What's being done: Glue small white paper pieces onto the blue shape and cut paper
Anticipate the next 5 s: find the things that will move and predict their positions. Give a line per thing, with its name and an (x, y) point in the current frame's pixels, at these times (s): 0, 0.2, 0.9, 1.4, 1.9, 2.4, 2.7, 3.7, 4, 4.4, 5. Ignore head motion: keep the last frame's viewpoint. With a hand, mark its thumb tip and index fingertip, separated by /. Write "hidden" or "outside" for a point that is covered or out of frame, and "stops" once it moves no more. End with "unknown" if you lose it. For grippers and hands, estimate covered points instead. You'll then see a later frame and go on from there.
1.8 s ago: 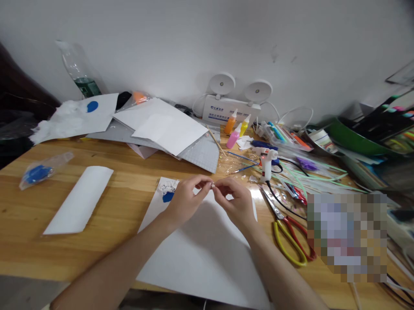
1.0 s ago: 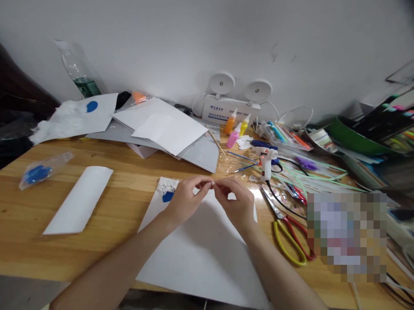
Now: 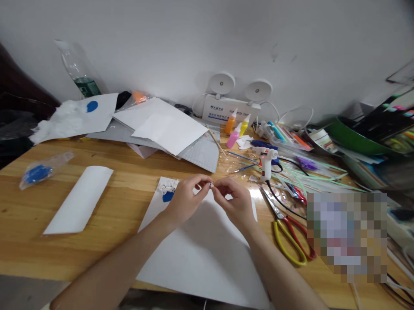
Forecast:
small white paper strip, rolled up: (212, 184) (212, 184) (216, 185) (216, 183) (216, 185) (216, 185) (216, 185) (207, 177) (197, 170) stops
white hot glue gun: (268, 161) (268, 161) (268, 161) (268, 161) (268, 161) (268, 161) (268, 161) (277, 149) (293, 158) (254, 179) (246, 184)
left hand: (209, 184)/(214, 184) (209, 184)/(214, 183) (215, 186)/(217, 189) (214, 187)/(216, 186) (216, 188)/(217, 186) (214, 186)/(215, 185) (216, 187)/(215, 186) (205, 177)/(205, 178) (194, 169)/(195, 174) (196, 173)/(195, 169) (197, 173)/(197, 173)
right hand: (214, 189)/(213, 189) (214, 188)/(213, 189) (218, 188)/(218, 188) (218, 186)/(214, 185) (218, 187)/(217, 189) (219, 188)/(216, 187) (219, 188)/(216, 187) (268, 160)/(271, 159) (267, 169)/(265, 164) (240, 195)/(241, 200) (238, 201)/(239, 206)

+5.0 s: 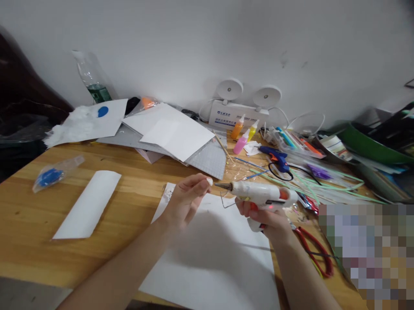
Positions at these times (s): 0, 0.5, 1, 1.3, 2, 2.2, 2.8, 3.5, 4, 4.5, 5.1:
white hot glue gun: (261, 196) (260, 198) (261, 197) (262, 196) (262, 196) (263, 196) (305, 170) (276, 161) (288, 172) stops
left hand: (209, 182)/(208, 183) (209, 183)/(210, 186) (210, 184)/(211, 186) (210, 186)/(210, 187) (210, 186)/(210, 189) (210, 186)/(209, 188) (207, 184)/(207, 185) (204, 181)/(205, 178) (214, 187)/(212, 189) stops
right hand: (250, 212)/(251, 217) (248, 212)/(251, 218) (248, 211)/(253, 217) (250, 215)/(254, 218) (250, 213)/(254, 218) (248, 212)/(253, 215) (283, 172)/(279, 171) (268, 162)/(283, 163) (213, 203)/(209, 195) (285, 184)/(277, 186) (220, 203)/(217, 195)

